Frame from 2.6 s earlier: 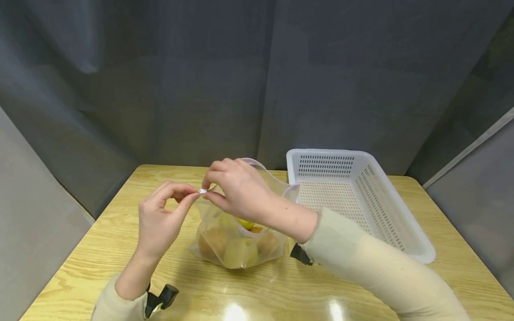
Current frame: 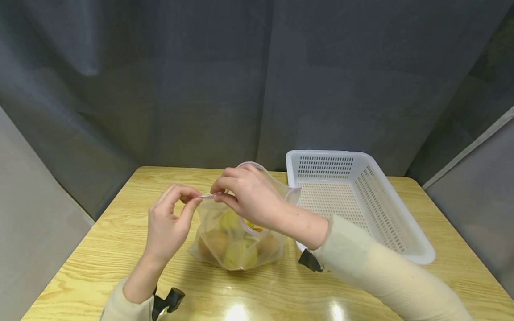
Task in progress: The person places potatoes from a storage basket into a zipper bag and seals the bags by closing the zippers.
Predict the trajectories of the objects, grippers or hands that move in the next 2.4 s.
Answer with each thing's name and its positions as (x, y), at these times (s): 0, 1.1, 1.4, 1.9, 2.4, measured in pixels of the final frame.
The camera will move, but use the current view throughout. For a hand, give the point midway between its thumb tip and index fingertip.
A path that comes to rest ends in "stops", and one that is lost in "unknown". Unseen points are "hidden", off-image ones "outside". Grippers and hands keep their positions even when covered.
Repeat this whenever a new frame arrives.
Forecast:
left hand: (209, 197) (202, 195) (199, 195) (195, 196) (194, 195)
right hand: (222, 196) (233, 195) (239, 194) (243, 192) (242, 189)

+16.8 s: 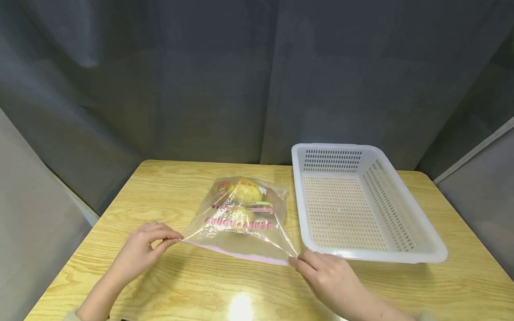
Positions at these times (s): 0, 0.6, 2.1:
left hand: (190, 239) (194, 253) (198, 242)
right hand: (300, 260) (298, 271) (300, 271)

